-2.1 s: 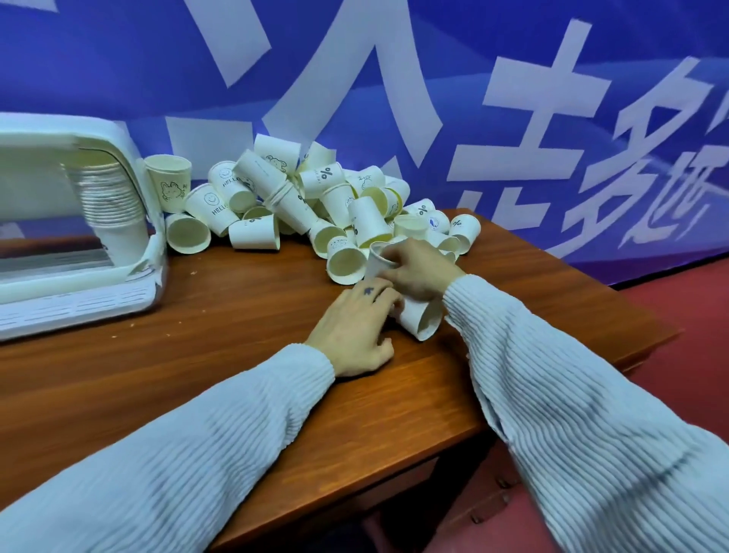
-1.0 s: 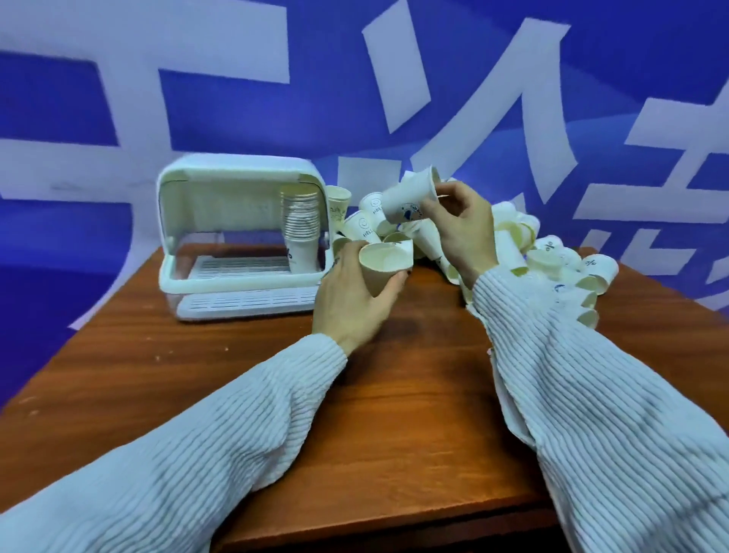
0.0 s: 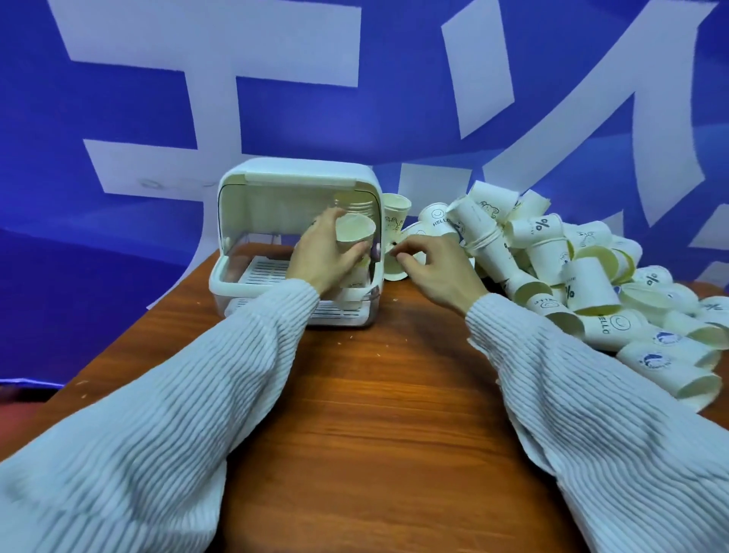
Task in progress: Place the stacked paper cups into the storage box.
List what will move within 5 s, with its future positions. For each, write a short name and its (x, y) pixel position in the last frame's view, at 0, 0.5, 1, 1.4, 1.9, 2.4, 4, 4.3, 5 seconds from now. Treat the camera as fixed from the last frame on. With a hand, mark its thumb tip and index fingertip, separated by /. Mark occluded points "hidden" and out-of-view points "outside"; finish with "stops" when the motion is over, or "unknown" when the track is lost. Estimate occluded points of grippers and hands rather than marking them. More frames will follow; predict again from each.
white paper cup: (353, 236) (360, 265) (360, 265) (360, 265) hidden hidden hidden hidden hidden
white paper cup with small print: (455, 273) (452, 273) (430, 294) (397, 285) (373, 268) (300, 246) hidden (356, 262) (356, 262)
paper cup with HELLO smiley: (417, 234) (417, 234) (417, 234) (417, 234) (407, 258) (361, 237) hidden hidden hidden
paper cup with blue logo: (670, 374) (670, 374) (670, 374) (670, 374) (670, 374) (670, 374) (670, 374) (589, 425) (466, 353)
paper cup with blue logo: hidden hidden hidden hidden hidden (423, 293) (423, 293) (423, 293) (463, 301)
left hand: (370, 242)/(343, 213) (383, 261)/(359, 238) (419, 309)/(413, 265) (405, 298)/(380, 241) (386, 278)/(353, 229) (320, 245)/(271, 220) unknown
right hand: (403, 254)/(390, 255) (462, 274)/(467, 259) (445, 273)/(451, 267) (404, 275)/(396, 271) (421, 255)/(418, 251) (381, 217)/(373, 213) unknown

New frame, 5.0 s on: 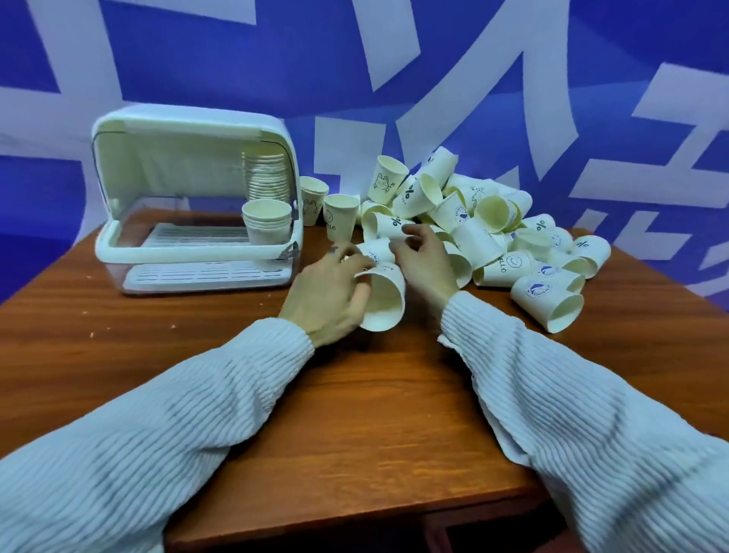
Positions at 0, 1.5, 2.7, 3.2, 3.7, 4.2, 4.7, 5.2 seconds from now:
paper cup with blue logo: (382, 296) (245, 166) (258, 205) (258, 205) (258, 205) hidden hidden hidden
paper cup with blue logo: (379, 251) (257, 226) hidden hidden hidden hidden hidden hidden
white paper cup with line drawing: (341, 216) hidden (329, 255) (345, 258) (194, 195) (202, 203) (211, 145) (262, 152)
paper cup with HELLO smiley: (453, 265) (453, 265) (453, 265) (444, 267) (286, 154) (255, 201) (263, 202) hidden
left hand: (364, 280)/(372, 262) (210, 138)/(224, 146) (343, 267)/(332, 204) (356, 276)/(345, 214) (224, 197)/(151, 156) (227, 202)/(164, 164) (240, 156)/(180, 123) (280, 168)/(252, 140)
right hand: (392, 240)/(400, 228) (282, 218)/(275, 190) (335, 235)/(331, 236) (446, 250)/(436, 246) (319, 129)/(313, 129) (277, 188)/(262, 190) (283, 172)/(277, 175) (319, 194)/(312, 200)

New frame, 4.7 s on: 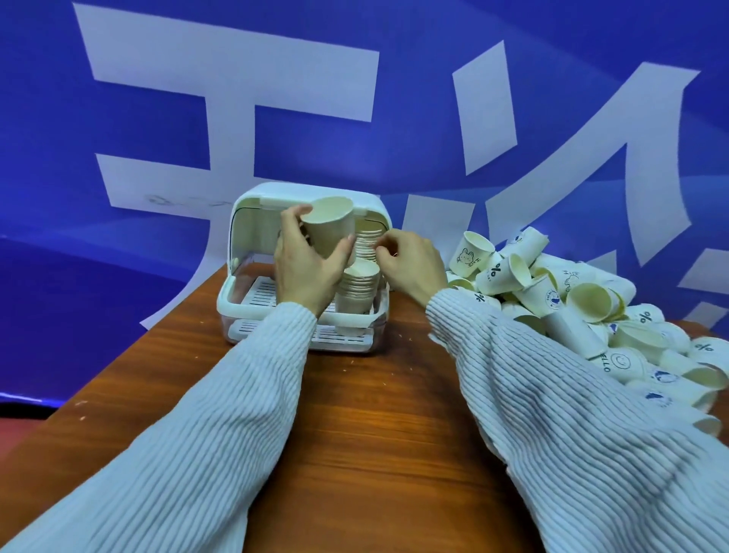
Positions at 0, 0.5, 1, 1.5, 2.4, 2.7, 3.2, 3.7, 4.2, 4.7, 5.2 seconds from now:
white paper cup with line drawing: (330, 226) (369, 231) (364, 263) (363, 270) (360, 266) (360, 266) (360, 266) (360, 266) (360, 266) (360, 266) hidden
paper cup with blue logo: (674, 410) (674, 410) (674, 410) (674, 410) (668, 421) (670, 418) (639, 396) (625, 391) (595, 361) (491, 307) (378, 244)
paper cup with blue logo: (677, 387) (677, 387) (677, 387) (677, 387) hidden hidden (680, 394) (682, 397) (701, 373) (625, 312) (472, 234)
left hand: (353, 237)/(309, 207) (383, 246)/(362, 220) (377, 284)/(358, 269) (376, 296)/(351, 278) (607, 405)/(596, 374) (602, 404)/(606, 363) (617, 426)/(624, 364) (608, 419)/(607, 352) (610, 388)/(571, 318) (513, 326)/(470, 274) (395, 238)/(360, 216)
right hand: (383, 248)/(376, 249) (414, 270)/(405, 274) (409, 289)/(400, 293) (458, 304)/(447, 306) (685, 428)/(637, 390) (679, 444)/(649, 402) (718, 376)/(710, 386) (695, 406)/(680, 394) (725, 402)/(713, 391) (643, 349)/(627, 335) (491, 257)/(497, 241)

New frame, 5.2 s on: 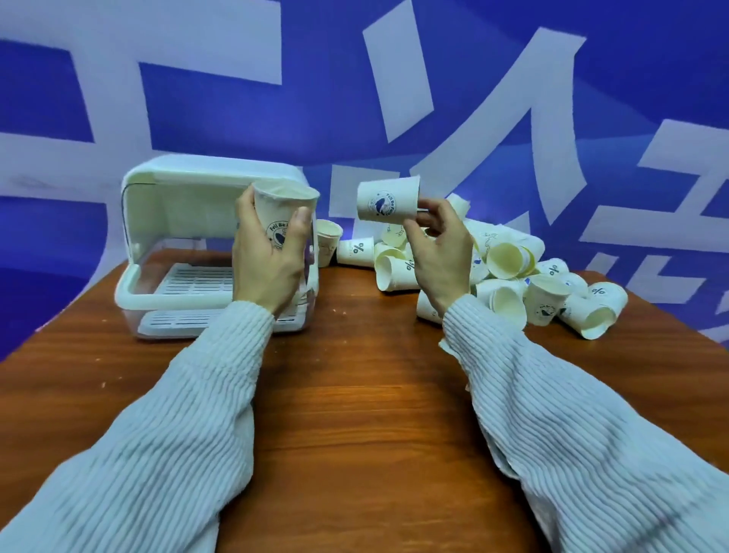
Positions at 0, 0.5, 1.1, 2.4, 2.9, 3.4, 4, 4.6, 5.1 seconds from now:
paper cup with blue logo: (284, 213) (197, 206) (262, 189) (287, 241) (287, 241) (287, 241) (287, 241) hidden hidden
paper cup with blue logo: (388, 200) (273, 230) (281, 241) hidden hidden hidden hidden hidden hidden
paper cup with percent sign: (429, 307) (429, 307) (429, 307) (429, 307) (429, 307) (444, 309) (385, 277) (281, 219) (213, 215)
paper cup with HELLO smiley: (501, 302) (501, 302) (501, 302) (501, 302) (501, 302) (555, 360) (503, 298) (382, 209) (272, 234)
white paper cup with smiley print: hidden hidden hidden hidden hidden hidden (454, 291) (363, 302) (363, 302)
left hand: (304, 207)/(267, 186) (222, 194)/(184, 181) (284, 202)/(241, 157) (286, 231)/(271, 224) (422, 310)/(437, 276) (444, 328)/(435, 291) (396, 294)/(370, 263) (306, 235)/(252, 194) (239, 228)/(180, 186)
right hand: (408, 222)/(412, 206) (296, 231)/(274, 224) (309, 232)/(301, 215) (420, 263)/(408, 254) (465, 301)/(467, 299) (494, 330)/(491, 316) (480, 261)/(480, 264) (404, 199)/(405, 201) (310, 222)/(301, 223)

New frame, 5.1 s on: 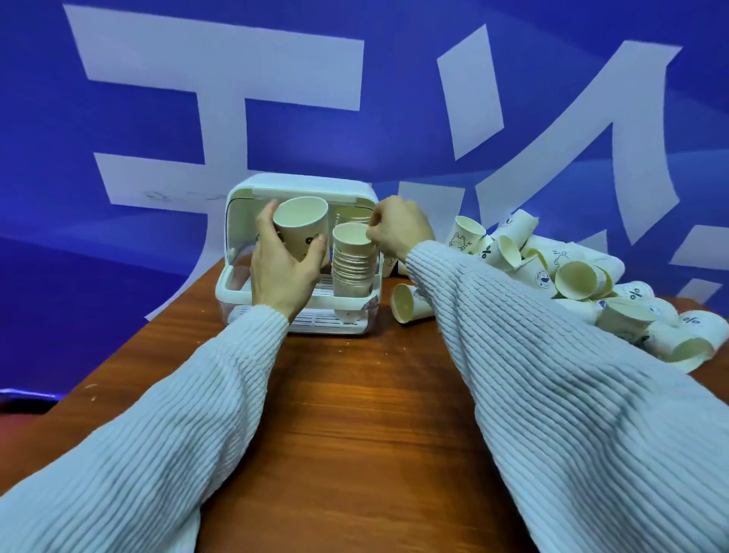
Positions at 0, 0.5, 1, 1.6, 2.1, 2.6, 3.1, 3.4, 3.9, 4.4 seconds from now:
paper cup with percent sign: (301, 226) (346, 208) (356, 248) (350, 242) (350, 242) (350, 242) hidden hidden hidden hidden
white paper cup with smiley print: (412, 303) (412, 303) (412, 303) (450, 283) (439, 315) (386, 269) (302, 249) (304, 203) (346, 204) (352, 238)
white paper cup: (512, 302) (512, 302) (512, 302) (512, 302) (509, 297) (450, 235) (351, 231) (348, 244) hidden hidden
left hand: (322, 237)/(277, 201) (361, 218)/(329, 180) (345, 239)/(340, 231) (441, 334)/(425, 264) (434, 341)/(417, 271) (395, 281)/(354, 232) (316, 248)/(276, 223) (321, 202)/(282, 183) (363, 216)/(333, 183) (339, 231)/(340, 228)
right hand: (380, 234)/(371, 234) (371, 240)/(362, 245) (397, 258)/(400, 255) (433, 283)/(432, 286) (506, 315)/(510, 310) (481, 222)/(481, 215) (374, 222)/(363, 221) (364, 232)/(351, 233) (364, 232)/(349, 232) (372, 233)/(358, 229)

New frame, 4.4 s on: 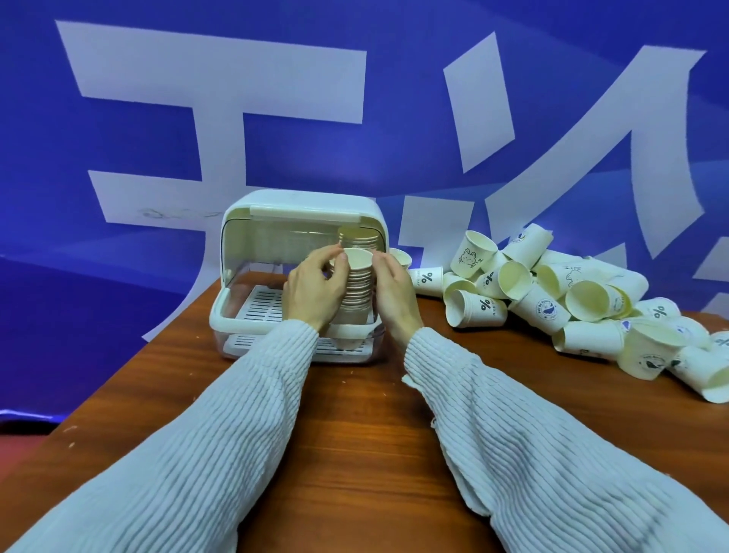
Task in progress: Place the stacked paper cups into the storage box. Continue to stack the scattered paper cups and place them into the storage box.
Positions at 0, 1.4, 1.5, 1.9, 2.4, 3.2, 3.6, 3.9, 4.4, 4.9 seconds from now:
nested paper cups with percent sign: (475, 309) (431, 346) (420, 342) (355, 302) (343, 294) (425, 350) (433, 363) (435, 364) stops
paper cup with blue logo: (539, 308) (461, 336) (451, 335) (394, 213) (351, 257) (358, 260) stops
paper cup with blue logo: hidden (577, 369) (577, 369) (577, 369) (577, 369) (577, 369) (577, 369) (636, 404) outside (710, 470)
left hand: (341, 253)/(342, 249) (440, 378)/(433, 312) (433, 374)/(425, 314) (376, 321)/(338, 273) (362, 307)/(316, 262) (449, 375)/(430, 319) (464, 394)/(443, 333) unknown
right hand: (376, 254)/(362, 250) (449, 318)/(456, 320) (445, 315)/(445, 320) (428, 208)/(433, 207) (378, 252)/(369, 256) (575, 334)/(573, 343) (662, 381)/(657, 397) unknown

